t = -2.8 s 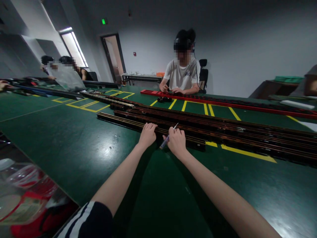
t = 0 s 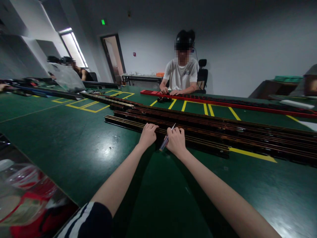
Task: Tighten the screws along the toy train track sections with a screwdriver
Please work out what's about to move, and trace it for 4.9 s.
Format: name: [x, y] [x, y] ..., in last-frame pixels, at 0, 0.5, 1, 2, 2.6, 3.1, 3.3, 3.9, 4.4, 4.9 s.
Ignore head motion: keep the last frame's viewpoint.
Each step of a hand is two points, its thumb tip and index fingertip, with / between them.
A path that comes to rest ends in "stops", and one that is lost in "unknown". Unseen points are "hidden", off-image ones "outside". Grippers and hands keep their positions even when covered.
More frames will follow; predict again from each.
long black track section with brass rails: [161, 134] [168, 136] [168, 136] [183, 140] [188, 141] [198, 144] [198, 144] [208, 146] [212, 147] [215, 148]

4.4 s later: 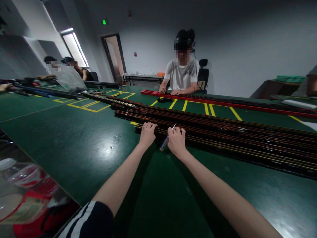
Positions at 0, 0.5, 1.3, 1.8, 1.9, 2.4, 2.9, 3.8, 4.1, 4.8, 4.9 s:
long black track section with brass rails: [213, 147] [216, 148] [217, 148] [216, 149] [216, 149] [221, 151] [221, 151] [212, 150] [209, 155] [199, 152] [199, 152]
small purple-gray screwdriver: [167, 139] [168, 139] [167, 140] [166, 141] [166, 141] [167, 139] [167, 140] [167, 145] [166, 146] [157, 137] [158, 135]
left hand: [150, 132]/[158, 127] [150, 132]/[157, 126] [149, 132]/[155, 127] [146, 132]/[151, 127] [146, 132]/[151, 127] [148, 133]/[154, 128] [148, 134]/[156, 130] [139, 130]/[147, 129] [139, 131]/[146, 131] stops
right hand: [171, 137]/[168, 132] [169, 136]/[169, 132] [171, 137]/[167, 132] [169, 137]/[168, 132] [169, 136]/[168, 132] [169, 137]/[169, 132] [167, 137]/[167, 134] [161, 136]/[158, 132] [155, 137]/[152, 138] [145, 135]/[147, 135] [145, 134]/[147, 134]

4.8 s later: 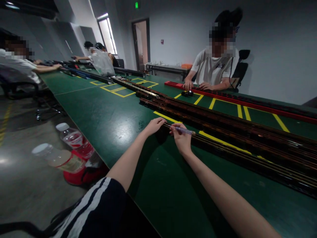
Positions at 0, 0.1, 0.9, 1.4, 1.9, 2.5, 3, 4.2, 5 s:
long black track section with brass rails: [228, 157] [228, 156] [230, 157] [230, 156] [232, 158] [234, 159] [232, 159] [230, 157] [228, 155]
small purple-gray screwdriver: [182, 130] [184, 129] [183, 127] [182, 127] [184, 127] [190, 128] [192, 128] stops
left hand: [164, 121]/[167, 123] [163, 121]/[167, 123] [163, 121]/[166, 123] [163, 121]/[166, 123] [163, 121]/[167, 124] [165, 127]/[170, 122] [168, 129]/[170, 124] [167, 126]/[168, 121] [164, 124]/[168, 119]
right hand: [171, 126]/[172, 126] [171, 125]/[172, 126] [172, 122]/[173, 126] [172, 122]/[171, 126] [174, 122]/[173, 126] [179, 122]/[177, 127] [181, 123]/[180, 129] [182, 123]/[180, 127] [183, 123]/[182, 127]

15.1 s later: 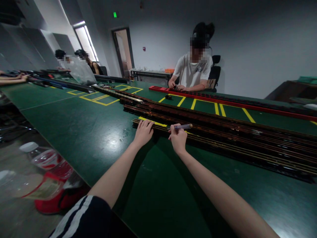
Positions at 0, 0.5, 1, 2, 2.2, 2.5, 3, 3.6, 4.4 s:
long black track section with brass rails: [206, 146] [203, 145] [200, 144] [199, 145] [199, 144] [199, 144] [197, 143] [195, 142] [193, 142]

